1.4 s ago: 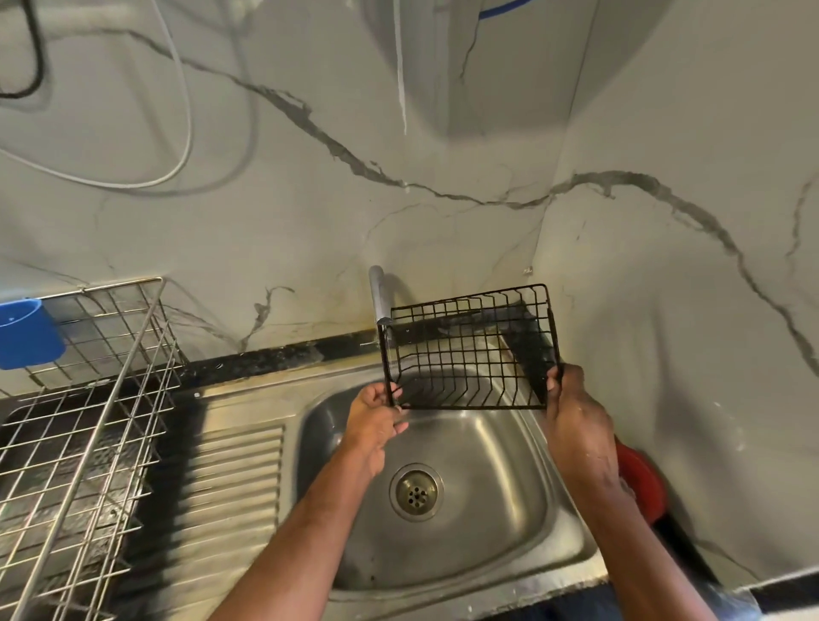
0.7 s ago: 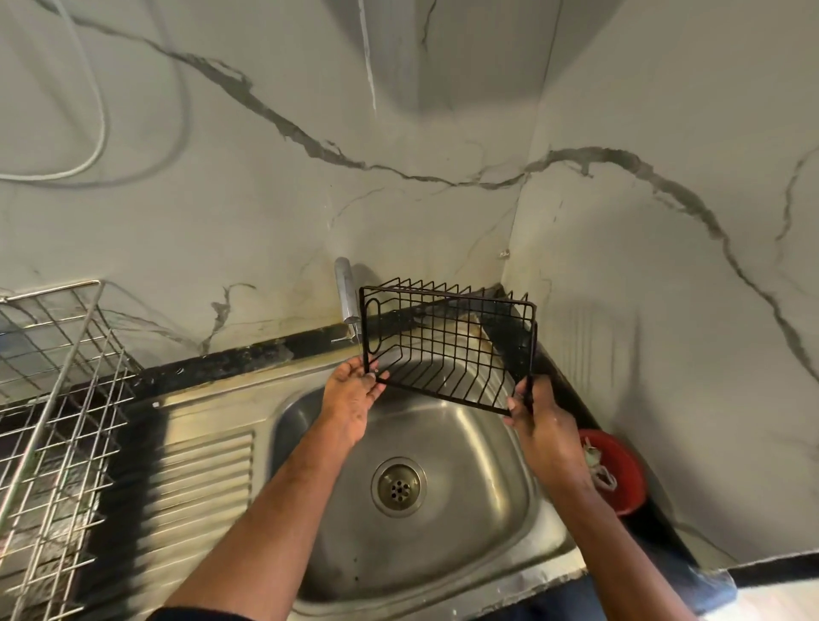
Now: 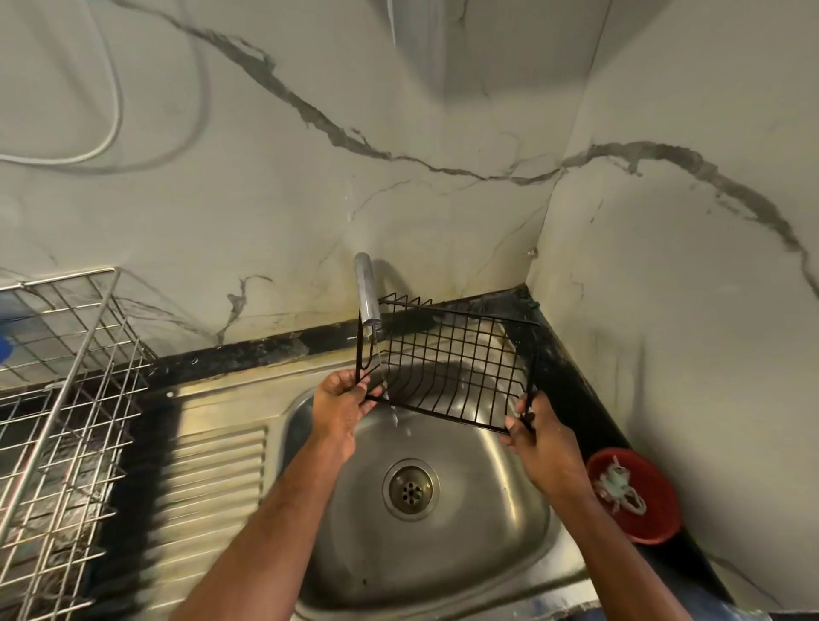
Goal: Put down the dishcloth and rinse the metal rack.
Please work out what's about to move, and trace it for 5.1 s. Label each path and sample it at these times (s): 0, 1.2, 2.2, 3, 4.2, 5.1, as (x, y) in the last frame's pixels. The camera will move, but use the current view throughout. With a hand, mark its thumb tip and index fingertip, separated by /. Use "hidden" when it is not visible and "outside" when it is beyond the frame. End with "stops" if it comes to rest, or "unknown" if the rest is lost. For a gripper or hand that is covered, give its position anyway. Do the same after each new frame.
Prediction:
black wire basket rack: (447, 362) (392, 422) (328, 392) (304, 404) (348, 429) (330, 420)
left hand: (367, 388)/(365, 376) (295, 456)/(302, 453) (252, 473)/(239, 470) (277, 506)/(239, 508) (287, 532)/(260, 543) (258, 516)/(235, 531)
right hand: (512, 418)/(514, 412) (488, 416)/(481, 417) (428, 386)/(421, 376) (404, 385)/(391, 385) (447, 408)/(434, 402) (418, 424)/(413, 411)

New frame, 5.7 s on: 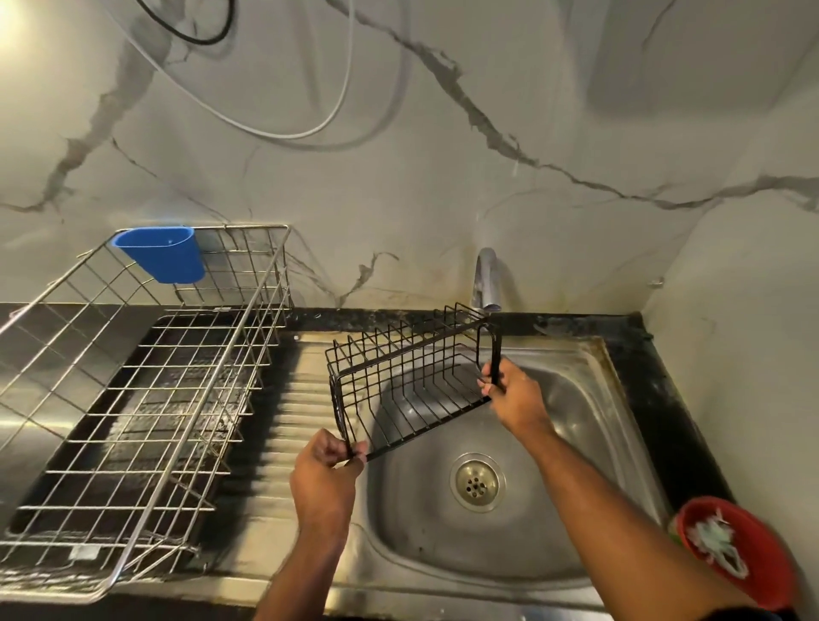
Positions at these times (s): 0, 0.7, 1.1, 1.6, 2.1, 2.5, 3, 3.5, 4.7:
black wire basket rack: (412, 380) (406, 376) (411, 372) (452, 375) (467, 392) (462, 384) (442, 387) (459, 420) (439, 400)
left hand: (365, 459)/(346, 457) (375, 474)/(358, 463) (369, 453)/(352, 444) (392, 437)/(372, 426) (384, 416)/(386, 414) (376, 423)/(384, 423) (370, 418)/(370, 421) (436, 389)/(424, 384) (416, 414)/(418, 413)
right hand: (491, 387)/(483, 375) (480, 362)/(479, 349) (495, 361)/(491, 347) (542, 382)/(537, 366) (555, 371)/(549, 380) (536, 364)/(529, 377) (511, 353)/(503, 359) (527, 342)/(520, 356) (462, 344)/(460, 330)

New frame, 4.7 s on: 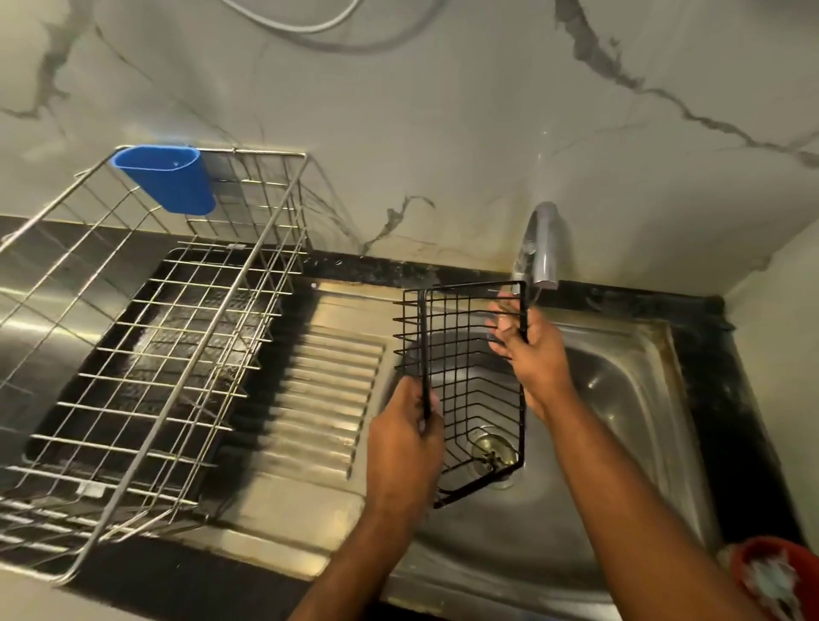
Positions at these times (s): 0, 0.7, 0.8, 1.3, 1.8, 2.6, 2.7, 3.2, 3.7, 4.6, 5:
black wire basket rack: (466, 384) (439, 395) (441, 397) (473, 406) (476, 381) (469, 363) (467, 361) (480, 355) (553, 378) (584, 361) (570, 368)
left hand: (437, 401)/(440, 402) (448, 412)/(446, 407) (451, 411)/(447, 408) (453, 368)/(467, 401) (451, 414)/(447, 411) (429, 396)/(445, 406) (424, 386)/(439, 399) (424, 356)/(444, 374) (498, 351)/(504, 361) (535, 323)/(537, 314) (518, 347)/(521, 334)
right hand: (501, 319)/(500, 301) (538, 298)/(527, 295) (548, 292)/(531, 296) (551, 317)/(544, 322) (527, 347)/(520, 328) (518, 334)/(518, 313) (517, 333)/(515, 312) (535, 336)/(539, 314) (616, 378)/(617, 366) (590, 413)/(598, 413) (616, 388)/(621, 379)

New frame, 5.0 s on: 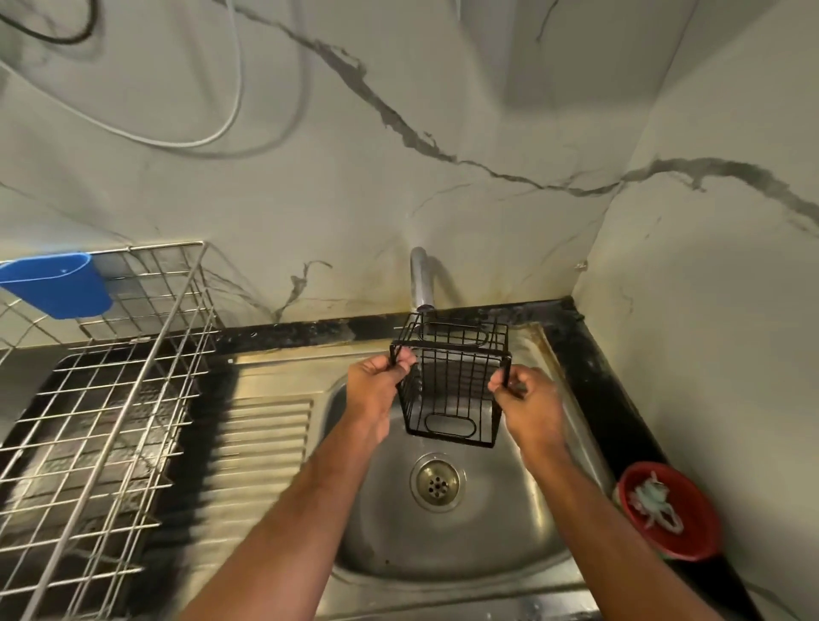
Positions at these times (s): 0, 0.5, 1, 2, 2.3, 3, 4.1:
black wire basket rack: (452, 376) (411, 406) (389, 399) (414, 381) (416, 384) (385, 390) (392, 420)
left hand: (408, 371)/(408, 360) (369, 416)/(368, 398) (367, 436)/(363, 416) (378, 429)/(376, 419) (382, 438)/(381, 428) (350, 453)/(348, 442) (372, 413)/(364, 404)
right hand: (489, 383)/(490, 374) (458, 389)/(460, 372) (435, 373)/(437, 360) (469, 372)/(469, 363) (485, 378)/(477, 373) (445, 400)/(436, 394) (428, 362)/(423, 340)

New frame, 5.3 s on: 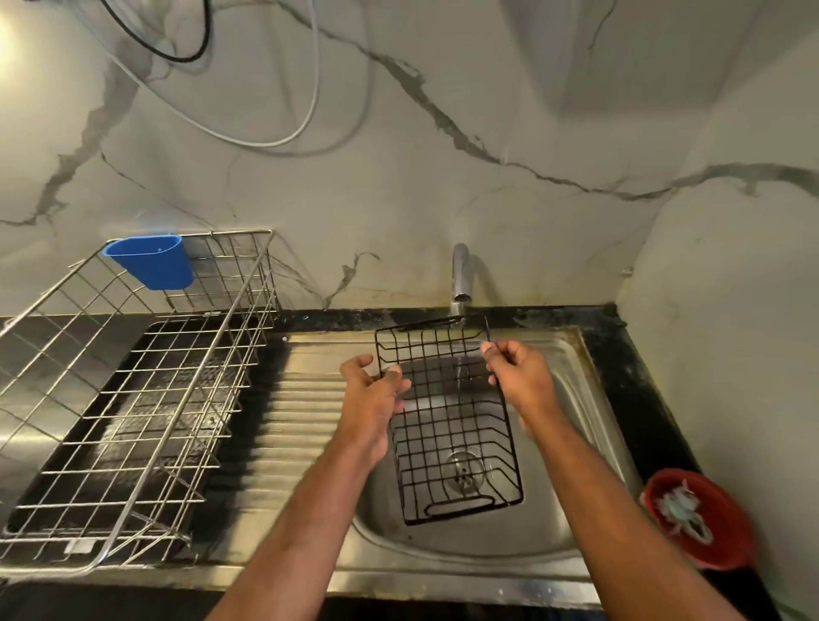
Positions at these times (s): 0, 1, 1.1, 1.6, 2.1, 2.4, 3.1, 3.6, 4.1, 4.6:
black wire basket rack: (448, 420) (529, 395) (525, 390) (502, 378) (466, 383) (456, 390) (447, 378) (436, 370) (432, 380) (448, 388)
left hand: (399, 369)/(378, 356) (470, 335)/(474, 330) (464, 326)/(471, 323) (459, 329)/(462, 332) (409, 331)/(428, 351) (418, 353)/(412, 362) (438, 390)/(433, 408) (426, 377)/(423, 394) (411, 368)/(407, 377) (416, 379)/(410, 361)
right hand: (486, 344)/(483, 353) (538, 360)/(547, 360) (533, 365)/(542, 367) (542, 354)/(545, 363) (507, 360)/(512, 353) (522, 374)/(504, 364) (499, 339)/(501, 351) (491, 324)/(487, 351) (482, 318)/(466, 337) (498, 326)/(485, 349)

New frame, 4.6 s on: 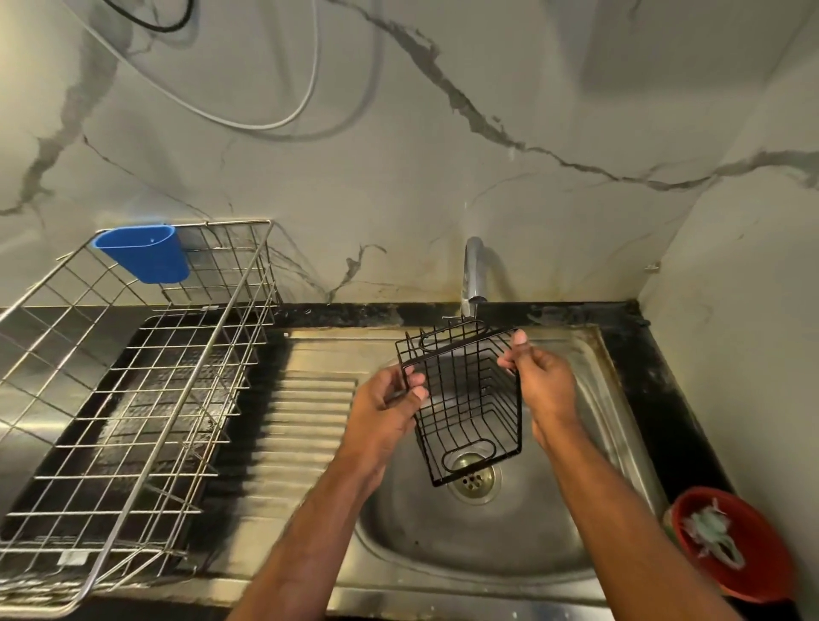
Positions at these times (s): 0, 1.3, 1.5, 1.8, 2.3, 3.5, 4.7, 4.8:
black wire basket rack: (461, 399) (484, 414) (451, 411) (457, 407) (476, 389) (509, 388) (480, 396) (469, 392)
left hand: (426, 390)/(420, 369) (452, 390)/(463, 398) (460, 403)/(463, 403) (475, 422)/(476, 410) (470, 422)/(475, 417) (446, 420)/(437, 397) (440, 376)/(442, 380) (434, 382)/(442, 380)
right hand: (517, 331)/(501, 357) (541, 380)/(546, 378) (571, 366)/(552, 374) (557, 354)/(537, 380) (523, 372)/(533, 396) (593, 394)/(587, 388) (542, 414)/(564, 414) (528, 410)/(547, 406)

